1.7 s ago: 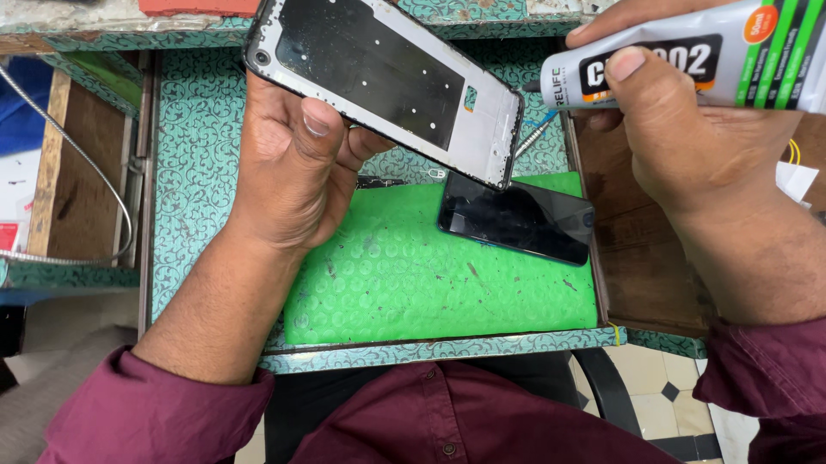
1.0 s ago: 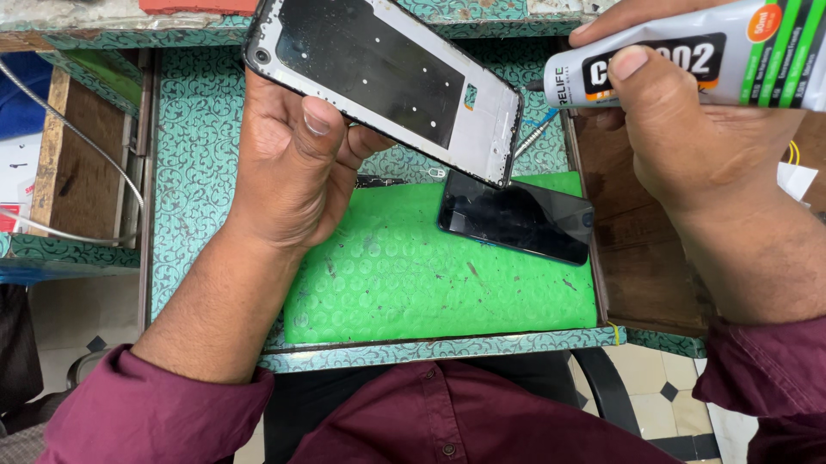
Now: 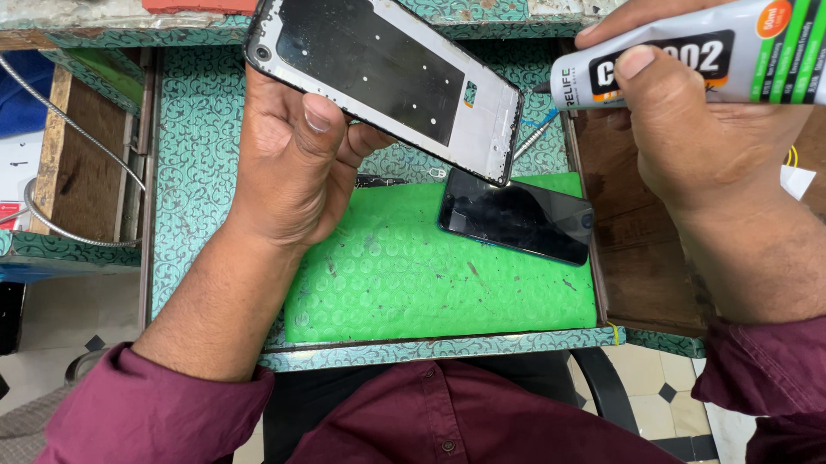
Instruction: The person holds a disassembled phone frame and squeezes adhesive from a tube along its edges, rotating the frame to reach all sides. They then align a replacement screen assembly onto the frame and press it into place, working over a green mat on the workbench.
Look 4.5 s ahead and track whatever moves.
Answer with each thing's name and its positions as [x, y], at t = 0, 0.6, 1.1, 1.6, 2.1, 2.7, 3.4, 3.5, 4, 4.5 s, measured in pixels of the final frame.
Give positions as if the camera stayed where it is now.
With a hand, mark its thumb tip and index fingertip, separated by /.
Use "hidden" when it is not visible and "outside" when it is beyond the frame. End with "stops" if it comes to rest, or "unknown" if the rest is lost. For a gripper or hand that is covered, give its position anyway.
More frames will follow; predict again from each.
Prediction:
CP-0002 adhesive tube: [700, 58] [696, 60] [690, 62] [685, 66] [685, 69] [685, 67] [683, 77] [682, 77] [679, 78] [677, 89]
right hand: [640, 55]/[614, 66] [640, 68]/[612, 73] [640, 72]/[609, 74] [635, 77]/[608, 81] [631, 78]/[608, 83] [630, 79]/[604, 83] [626, 88]/[594, 91] [623, 86]/[594, 92] [619, 85]/[588, 88] [609, 97]/[586, 105]

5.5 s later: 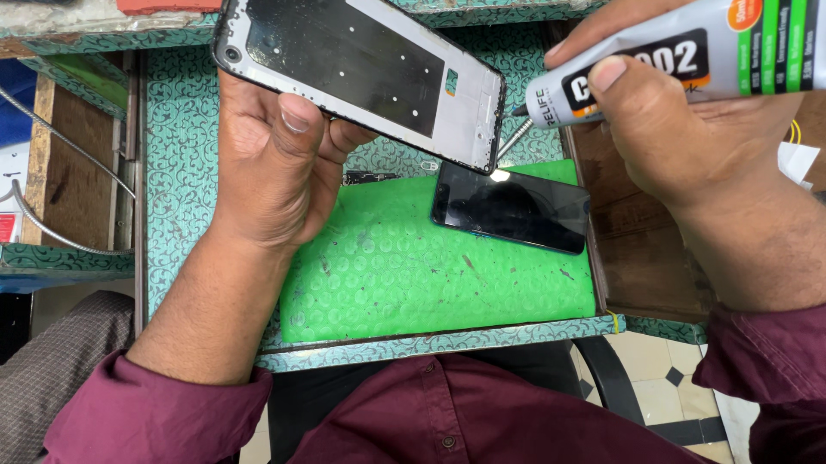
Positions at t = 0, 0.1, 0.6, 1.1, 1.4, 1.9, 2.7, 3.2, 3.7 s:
CP-0002 adhesive tube: [675, 58] [675, 54] [678, 69] [675, 71] [679, 71] [678, 77] [678, 77] [679, 69] [673, 84]
right hand: [602, 73]/[579, 83] [602, 74]/[581, 84] [608, 84]/[585, 91] [601, 78]/[572, 90] [606, 85]/[576, 95] [604, 80]/[584, 97] [608, 90]/[581, 102] [597, 83]/[573, 100] [587, 83]/[566, 92]

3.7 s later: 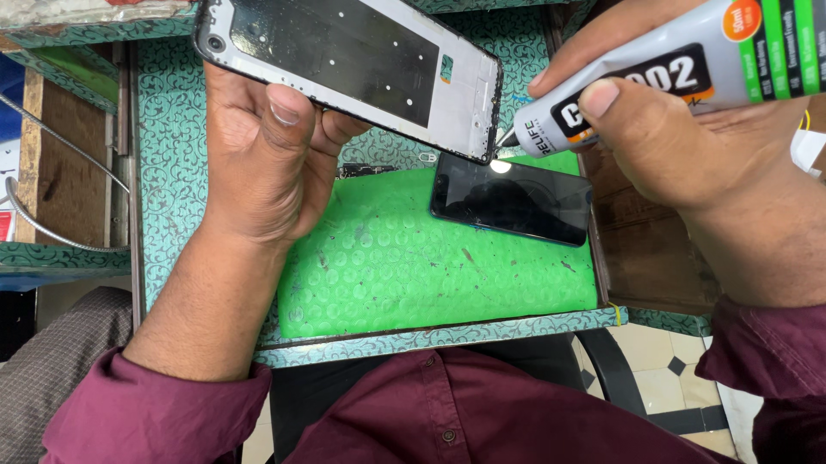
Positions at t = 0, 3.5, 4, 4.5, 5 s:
disassembled silver and black phone frame: [350, 55] [411, 171] [421, 172] [428, 134] [405, 148]
CP-0002 adhesive tube: [674, 75] hidden hidden hidden [513, 214]
left hand: [284, 97]/[277, 25] [362, 104]/[406, 111] [371, 101]/[411, 108] [358, 82]/[432, 84] [319, 78]/[431, 75]

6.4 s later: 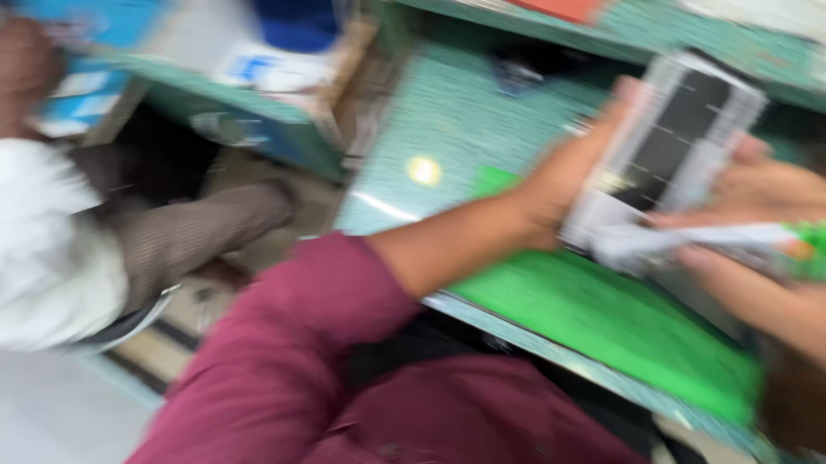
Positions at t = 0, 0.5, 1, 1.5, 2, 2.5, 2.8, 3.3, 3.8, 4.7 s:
disassembled silver and black phone frame: [665, 155] [633, 188] [610, 213] [653, 171] [648, 170] [645, 169] [643, 172] [618, 155] [528, 84] [483, 82]
CP-0002 adhesive tube: [729, 245] [677, 235] [635, 227] [722, 250] [705, 254] [704, 254] [707, 255] outside [689, 167] [659, 154]

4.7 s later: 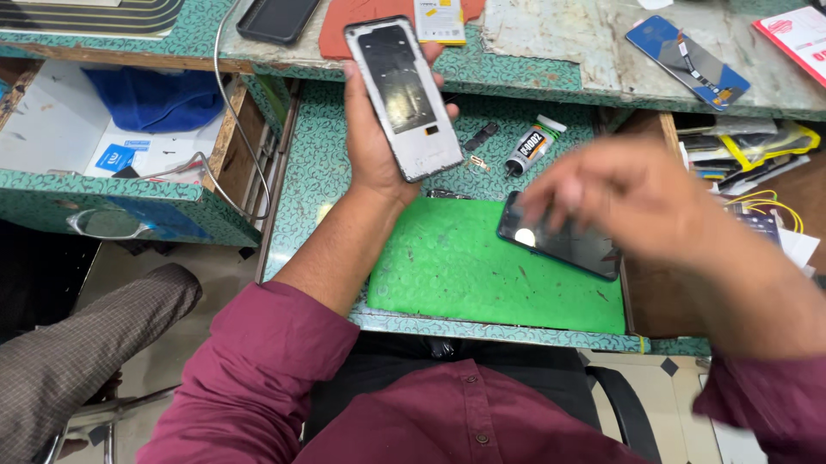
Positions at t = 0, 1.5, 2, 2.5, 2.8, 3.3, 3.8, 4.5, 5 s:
disassembled silver and black phone frame: [403, 98] [426, 113] [474, 118] [505, 114] [515, 107] [514, 102] [516, 101] [519, 99] [527, 108]
replacement screen assembly with flex cable: [687, 61] [673, 76] [695, 71] [628, 95] [604, 101] [603, 106] [568, 105] [561, 105] [572, 111]
left hand: [345, 64]/[412, 38] [383, 69]/[445, 62] [443, 69]/[500, 76] [484, 78]/[508, 73] [500, 86]/[510, 73] [490, 87]/[491, 76] [488, 89]/[486, 75] [497, 90]/[494, 79] [512, 105]/[505, 84]
right hand: [561, 193]/[529, 201] [668, 88]/[698, 79] [687, 93]/[728, 106] [640, 93]/[612, 70] [645, 66]/[581, 76] [613, 115]/[593, 88] [583, 142]/[580, 86] [577, 143]/[579, 85] [572, 136]/[575, 84]

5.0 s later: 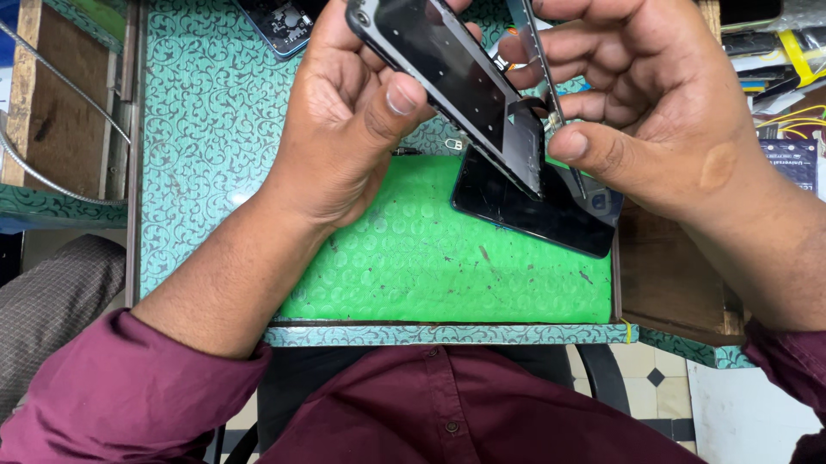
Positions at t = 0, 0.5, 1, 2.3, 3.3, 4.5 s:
replacement screen assembly with flex cable: [546, 77] [517, 69] [503, 73] [479, 73] [500, 66] [463, 88]
left hand: [403, 97]/[410, 20] [423, 96]/outside [412, 99]/outside [447, 106]/outside [432, 106]/outside [434, 107]/outside
right hand: [541, 148]/[555, 11] [528, 149]/[534, 8] [530, 166]/[530, 11] [514, 178]/[514, 20] [531, 171]/[526, 4] [497, 182]/[501, 19]

